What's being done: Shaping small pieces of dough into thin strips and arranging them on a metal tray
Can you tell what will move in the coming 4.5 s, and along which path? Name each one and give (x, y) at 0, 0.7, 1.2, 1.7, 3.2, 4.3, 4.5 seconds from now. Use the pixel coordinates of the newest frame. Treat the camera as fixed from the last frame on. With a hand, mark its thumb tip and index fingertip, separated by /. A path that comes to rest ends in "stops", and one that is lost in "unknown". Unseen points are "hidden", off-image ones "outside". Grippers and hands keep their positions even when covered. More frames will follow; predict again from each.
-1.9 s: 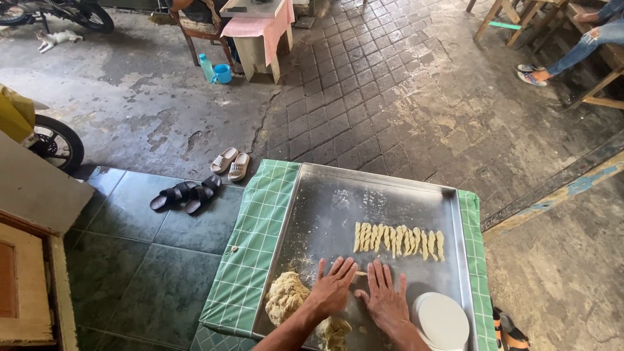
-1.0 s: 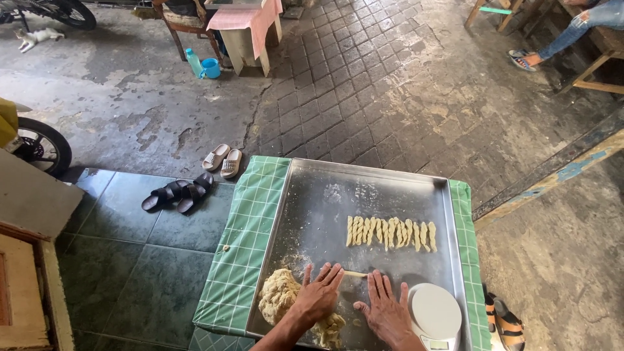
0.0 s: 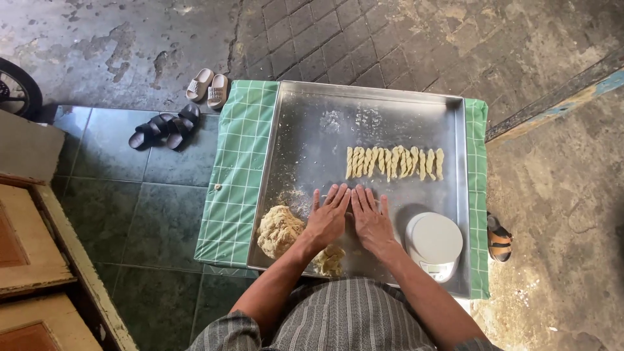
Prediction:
thin dough strip: (348, 192) (348, 200) (349, 208) stops
left hand: (336, 216)/(350, 192) (326, 227)/(341, 199) (328, 234)/(340, 207) (335, 230)/(346, 207) (335, 231)/(347, 206) (332, 231)/(346, 205) (328, 225)/(342, 199)
right hand: (353, 214)/(352, 194) (345, 218)/(355, 193) (347, 235)/(358, 210) (344, 237)/(353, 210) (348, 230)/(355, 206) (348, 223)/(362, 198) (349, 222)/(364, 198)

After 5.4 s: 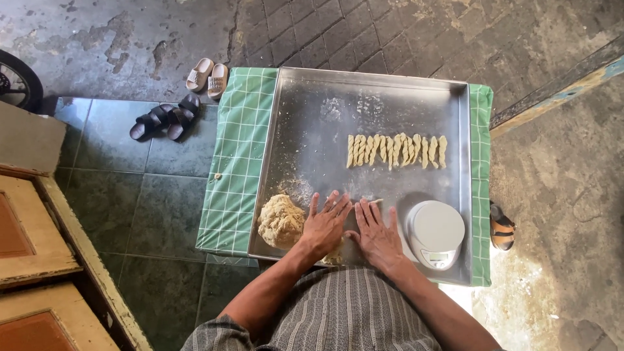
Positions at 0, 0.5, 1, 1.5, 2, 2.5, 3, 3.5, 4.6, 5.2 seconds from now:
thin dough strip: (355, 203) (355, 192) (352, 198) (352, 199) (352, 190) (351, 191) (351, 198) (353, 188) (351, 199) (348, 186)
left hand: (347, 233)/(350, 205) (335, 192)/(342, 186) (341, 200)/(352, 177) (348, 205)/(350, 178) (339, 219)/(347, 194) (335, 214)/(349, 192) (337, 202)/(349, 179) (333, 203)/(349, 183) (345, 205)/(351, 183) (334, 206)/(345, 180)
right hand: (344, 233)/(357, 206) (368, 194)/(370, 193) (351, 200)/(356, 179) (347, 205)/(356, 180) (348, 218)/(356, 195) (349, 217)/(356, 193) (350, 200)/(355, 178) (355, 201)/(359, 184) (348, 204)/(356, 180) (346, 199)/(354, 176)

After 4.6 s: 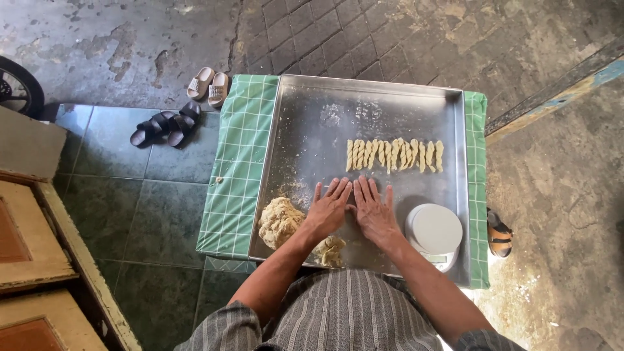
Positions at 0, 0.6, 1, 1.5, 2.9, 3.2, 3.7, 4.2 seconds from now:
thin dough strip: (351, 202) (348, 189) (346, 201) (352, 193) (353, 188) (351, 186) (352, 190) (348, 199)
left hand: (345, 208)/(351, 186) (334, 209)/(345, 183) (322, 215)/(336, 195) (340, 206)/(342, 197) (348, 197)/(350, 196) (353, 202)/(354, 196) (342, 200)/(343, 200) (335, 207)/(335, 208)
right hand: (348, 207)/(355, 184) (346, 202)/(354, 180) (357, 209)/(358, 193) (359, 193)/(357, 191) (360, 183)/(360, 174) (358, 183)/(359, 175) (360, 185)/(359, 181) (365, 193)/(363, 189)

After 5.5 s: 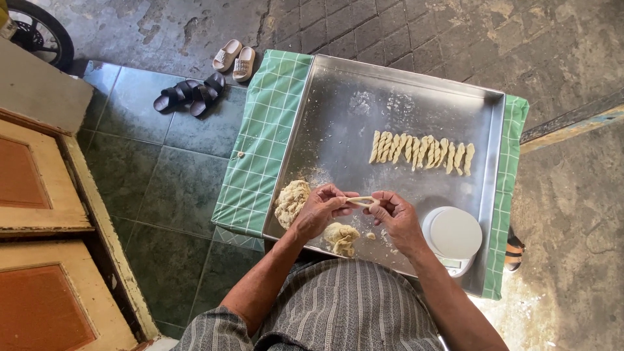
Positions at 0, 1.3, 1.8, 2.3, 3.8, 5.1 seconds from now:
thin dough strip: (362, 201) (363, 206) (371, 209) (375, 211) (377, 212) (380, 212)
left hand: (345, 198)/(342, 199) (348, 199)/(346, 196) (356, 200)/(353, 198) (357, 202)/(356, 199) stops
right hand: (370, 207)/(373, 197) (376, 208)/(376, 207) (385, 218)/(385, 214) (384, 222)/(388, 213) (392, 216)/(390, 215) (396, 216)/(395, 214)

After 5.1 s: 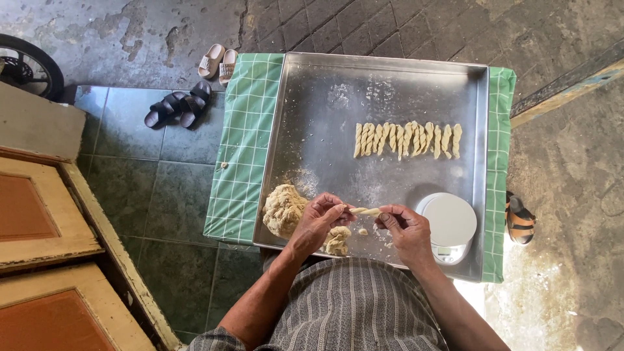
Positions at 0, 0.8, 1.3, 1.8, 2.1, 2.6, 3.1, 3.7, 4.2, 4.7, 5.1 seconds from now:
thin dough strip: (364, 211) (371, 211) (371, 209) (367, 208) (366, 207) (364, 206) (357, 207) (355, 189) (352, 186) (349, 186) (353, 174)
left hand: (342, 206)/(342, 202) (334, 236)/(332, 242) (359, 211)/(371, 210) (352, 212)/(358, 208) (350, 209)/(356, 204) (346, 213)/(350, 205) (339, 212)/(344, 205) (344, 204)/(345, 208) (345, 194)/(353, 184) (349, 180)/(349, 185) (351, 178)/(351, 185)
right hand: (381, 213)/(380, 211) (386, 211)/(382, 208) (383, 206)/(377, 201) (380, 203)/(379, 202) (375, 212)/(374, 201) (378, 203)/(375, 202) (373, 206)/(369, 205) (362, 181)/(360, 181) (358, 178)/(361, 166) (341, 201)/(356, 195) (360, 190)/(362, 191)

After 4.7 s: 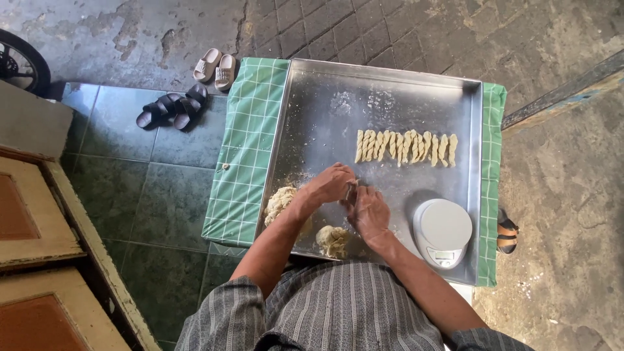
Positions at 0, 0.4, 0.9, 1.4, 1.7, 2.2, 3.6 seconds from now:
thin dough strip: (350, 189) (354, 178) (356, 174) (358, 181) (359, 185) (352, 184) (350, 140)
left hand: (350, 183)/(349, 188) (352, 182)/(352, 189) (362, 175)/(359, 176) (351, 174)/(358, 172) (356, 191)/(360, 180) (343, 180)/(348, 178) (351, 126)/(351, 128)
right hand: (342, 204)/(357, 198) (361, 193)/(362, 195) (356, 193)/(361, 192) (365, 189)/(364, 186) (369, 191)/(366, 187) (363, 192)/(362, 189) (346, 167)/(349, 152)

